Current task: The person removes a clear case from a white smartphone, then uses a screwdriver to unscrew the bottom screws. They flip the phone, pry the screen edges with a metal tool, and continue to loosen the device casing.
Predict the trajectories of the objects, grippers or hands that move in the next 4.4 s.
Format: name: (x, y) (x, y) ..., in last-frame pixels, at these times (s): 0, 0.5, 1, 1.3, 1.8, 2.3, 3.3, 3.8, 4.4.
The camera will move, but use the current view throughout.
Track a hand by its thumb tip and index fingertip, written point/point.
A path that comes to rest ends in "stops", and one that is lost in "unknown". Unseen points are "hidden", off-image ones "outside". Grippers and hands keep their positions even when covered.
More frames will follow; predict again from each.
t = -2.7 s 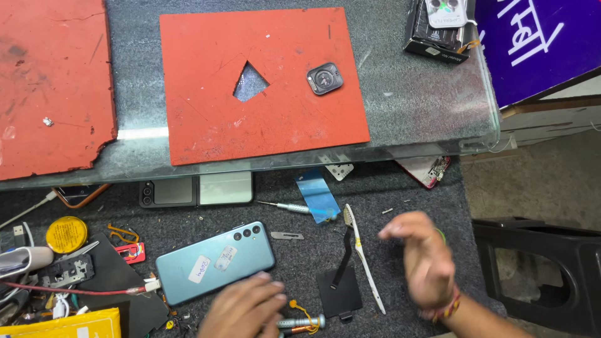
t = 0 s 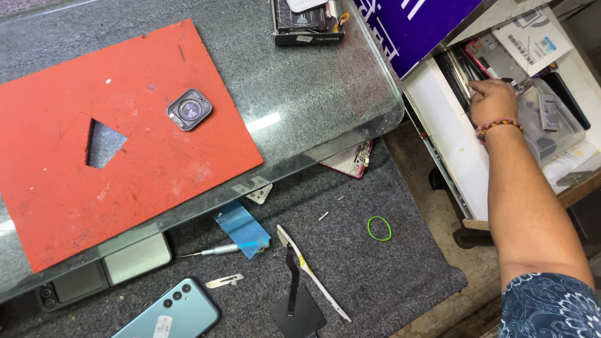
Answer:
white smartphone: hidden hidden (489, 81) (566, 140) (535, 241) (515, 148) outside outside outside
clear phone case: hidden hidden (489, 81) (566, 140) (535, 243) (518, 150) outside outside outside
white drawer with wooden front: (526, 141) (526, 141) (526, 141) (526, 141) (472, 151) (464, 102) (278, 260) stops
right hand: (472, 89)/(469, 82) (459, 84)/(464, 84) (524, 79)/(518, 79) (548, 134)/(537, 137) (532, 204)/(528, 211) (494, 140)/(492, 158) outside/(228, 321) outside/(214, 329) outside/(204, 325)

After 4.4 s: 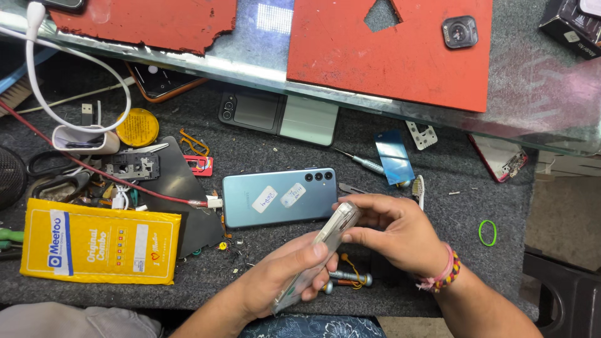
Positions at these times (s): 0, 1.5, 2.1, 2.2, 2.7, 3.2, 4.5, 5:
white smartphone: (316, 256) (310, 265) (274, 210) (273, 201) (302, 184) (286, 182) (260, 178) (258, 180)
clear phone case: (318, 256) (324, 260) (355, 260) (357, 244) (353, 238) (326, 217) (309, 206) (309, 206)
silver precision screwdriver: (372, 166) (372, 166) (372, 166) (372, 166) (372, 166) (372, 166) (366, 166) (361, 217)
left hand: (318, 240)/(339, 258) (316, 266)/(344, 239) (263, 191)/(304, 172) (262, 186)/(302, 161) (302, 186)/(322, 146) (266, 157)/(306, 144) (245, 160)/(269, 143) (254, 165)/(267, 145)
right hand: (349, 236)/(339, 203) (352, 251)/(374, 233) (393, 253)/(402, 251) (394, 235)/(392, 236) (373, 237)/(361, 210) (325, 244)/(322, 198) (359, 172)/(359, 154) (362, 219)/(353, 203)

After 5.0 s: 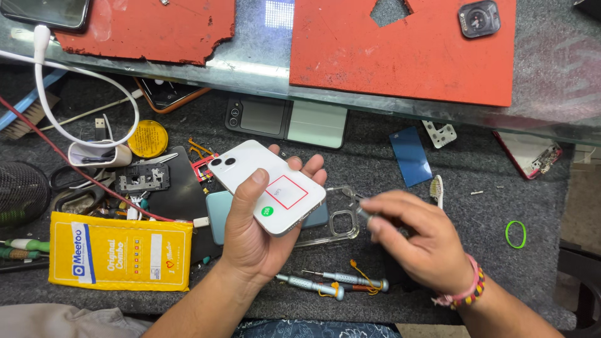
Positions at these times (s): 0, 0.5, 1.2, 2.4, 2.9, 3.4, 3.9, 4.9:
white smartphone: (268, 187) (265, 188) (285, 193) (315, 219) (316, 222) (315, 222) (320, 224) (307, 219)
silver precision screwdriver: (377, 220) (370, 234) (376, 241) (377, 314) (373, 315) (369, 315) (370, 315) (385, 318)
left hand: (262, 172)/(276, 149) (276, 180)/(270, 147) (280, 183)/(292, 154) (320, 215)/(330, 189) (322, 218)/(331, 194) (320, 218)/(330, 191) (323, 221)/(335, 195) (314, 214)/(321, 186)
right hand: (377, 224)/(368, 207) (373, 245)/(373, 230) (376, 254)/(378, 226) (356, 281)/(377, 289) (364, 288)/(374, 286) (362, 281)/(370, 284) (363, 289)/(371, 288) (348, 280)/(381, 285)

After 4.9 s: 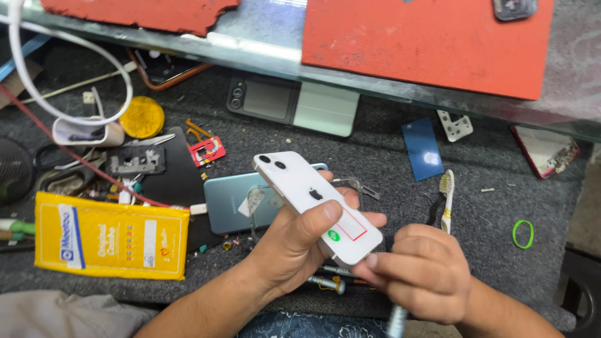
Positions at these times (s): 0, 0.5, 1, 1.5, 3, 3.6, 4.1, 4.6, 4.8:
white smartphone: (318, 207) (252, 201) (255, 205) (246, 206) (270, 206) (252, 213) (253, 212) (253, 209) (253, 206)
silver precision screwdriver: (398, 315) (372, 261) (365, 251) (371, 252) (374, 260) (380, 250) (382, 246) (379, 241) (378, 227)
left hand: (328, 204)/(332, 173) (239, 192)/(266, 165) (247, 200)/(269, 168) (264, 211)/(258, 164) (252, 202)/(287, 169) (284, 231)/(263, 168) (286, 226)/(267, 168) (286, 222)/(267, 166) (281, 213)/(265, 163)
right hand: (358, 273)/(394, 280) (382, 263)/(366, 252) (370, 261)/(375, 238) (372, 262)/(381, 241) (379, 274)/(386, 250) (382, 259)/(387, 236) (383, 257)/(383, 243) (379, 250)/(385, 233) (386, 239)/(390, 220)

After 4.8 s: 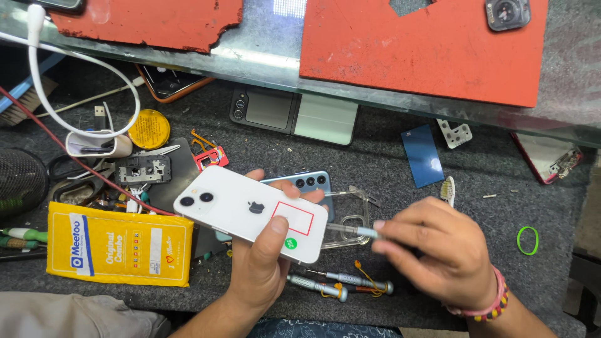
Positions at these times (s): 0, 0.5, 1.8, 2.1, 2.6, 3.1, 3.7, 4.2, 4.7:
white smartphone: (252, 214) (257, 213) (284, 229) (294, 240) (295, 240) (288, 236) (236, 221) stops
silver precision screwdriver: (374, 234) (392, 188) (382, 209) stops
silver precision screwdriver: (350, 279) (350, 279) (350, 279) hidden hidden hidden (346, 285) (360, 261) (354, 253)
left hand: (278, 221)/(264, 173) (231, 199)/(280, 173) (266, 221)/(306, 193) (291, 242)/(318, 199) (295, 246)/(322, 201) (291, 243)/(311, 194) (246, 216)/(251, 175) (249, 220)/(251, 173) (251, 217)/(252, 170)
right hand: (381, 245)/(384, 226) (390, 199)/(391, 178) (342, 283)/(350, 279) (344, 291)/(341, 296) (345, 295)/(343, 293) (357, 286)/(355, 278) (364, 303)/(356, 285) (372, 274)/(359, 255) (361, 266)/(357, 245)

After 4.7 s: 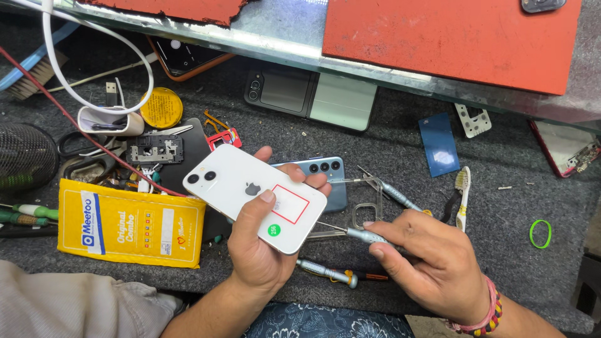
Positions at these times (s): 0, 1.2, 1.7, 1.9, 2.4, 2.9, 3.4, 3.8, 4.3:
left hand: (268, 194)/(268, 148) (282, 200)/(268, 151) (281, 200)/(266, 151) stops

